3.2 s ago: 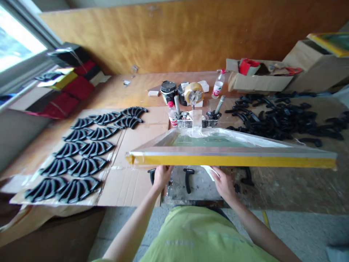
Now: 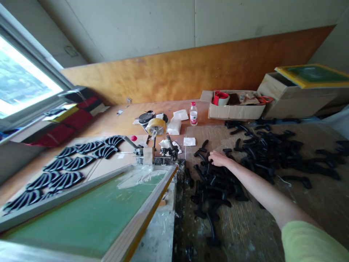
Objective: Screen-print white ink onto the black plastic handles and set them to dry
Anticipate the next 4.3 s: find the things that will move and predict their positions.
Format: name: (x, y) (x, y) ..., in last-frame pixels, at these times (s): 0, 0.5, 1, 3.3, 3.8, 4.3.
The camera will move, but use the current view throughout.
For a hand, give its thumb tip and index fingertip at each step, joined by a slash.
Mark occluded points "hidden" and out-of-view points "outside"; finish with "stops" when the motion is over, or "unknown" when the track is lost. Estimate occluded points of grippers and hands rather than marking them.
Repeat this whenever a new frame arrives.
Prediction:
screen-printing frame with green mesh: (101, 211) (101, 211) (101, 211) (93, 227) (133, 229) (137, 226)
small wooden squeegee: (147, 156) (147, 156) (147, 156) (147, 156) (148, 171) (145, 197)
folded white wiping tissue: (189, 141) (181, 141) hidden hidden hidden hidden
black plastic handle: hidden hidden (183, 218) (129, 213) hidden hidden
right hand: (212, 163)/(209, 163) (189, 143)/(187, 139) (205, 165)/(200, 164) (146, 209)/(147, 197) (144, 179)/(143, 171) (144, 201)/(143, 202)

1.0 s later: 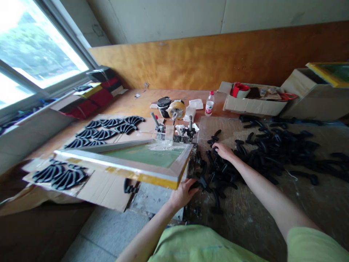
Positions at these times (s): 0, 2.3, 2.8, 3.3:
screen-printing frame with green mesh: (139, 156) (134, 169) (153, 186) (156, 185)
small wooden squeegee: (169, 133) (169, 133) (168, 146) (164, 165)
black plastic handle: (198, 183) (154, 173) hidden hidden
left hand: (195, 191)/(196, 182) (102, 152)/(120, 151) (135, 179)/(140, 169) (136, 178)/(142, 171)
right hand: (217, 150)/(213, 149) (165, 175)/(166, 166) (165, 151)/(164, 144) (165, 168)/(163, 169)

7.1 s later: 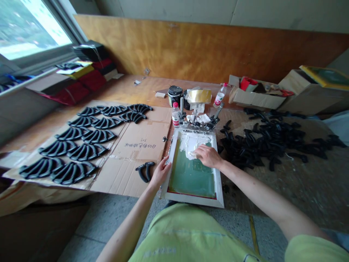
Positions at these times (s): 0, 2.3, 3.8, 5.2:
screen-printing frame with green mesh: (194, 167) (198, 165) (202, 148) (208, 133)
small wooden squeegee: (196, 153) (201, 124) stops
left hand: (172, 163)/(169, 157) (162, 150)/(170, 149) (160, 136)/(169, 136) (156, 124)/(167, 128)

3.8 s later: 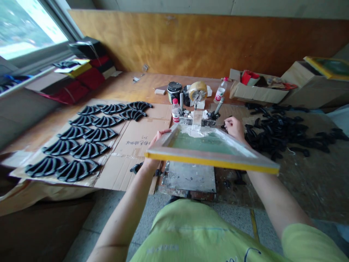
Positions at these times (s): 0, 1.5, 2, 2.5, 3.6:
screen-printing frame with green mesh: (203, 144) (209, 129) (195, 163) (195, 162) (211, 128)
small wooden squeegee: (197, 119) (197, 119) (197, 119) (194, 147) (199, 114)
left hand: (161, 132)/(169, 132) (156, 121)/(167, 124) (170, 158)/(168, 151) (172, 160)/(170, 155) (160, 123)/(167, 121)
right hand: (221, 124)/(220, 122) (198, 152)/(194, 149) (211, 132)/(212, 122) (200, 150)/(197, 151) (206, 148)/(204, 146)

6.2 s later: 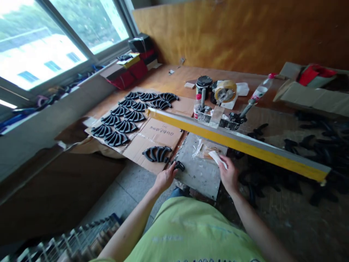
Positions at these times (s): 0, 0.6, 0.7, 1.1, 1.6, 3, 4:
screen-printing frame with green mesh: (224, 138) (224, 138) (224, 138) (224, 138) (224, 138) (224, 138) (198, 162)
small wooden squeegee: (216, 116) (216, 116) (216, 116) (216, 116) (216, 116) (216, 116) (211, 127)
folded white wiping tissue: (217, 159) (181, 169) (180, 166) (190, 177) (254, 142) hidden hidden
black plastic handle: (178, 167) (174, 165) (173, 164) (177, 166) (177, 166) (206, 149) hidden
left hand: (176, 170)/(175, 162) (174, 171)/(174, 162) (174, 171)/(174, 162) (175, 170)/(174, 163) (175, 170)/(173, 163) (179, 140)/(182, 140) (180, 150)/(182, 143)
right hand: (221, 162)/(219, 155) (186, 175)/(178, 167) (185, 173)/(177, 166) (195, 181)/(189, 175) (256, 140)/(252, 138) (211, 154)/(205, 151) (212, 132)/(212, 124)

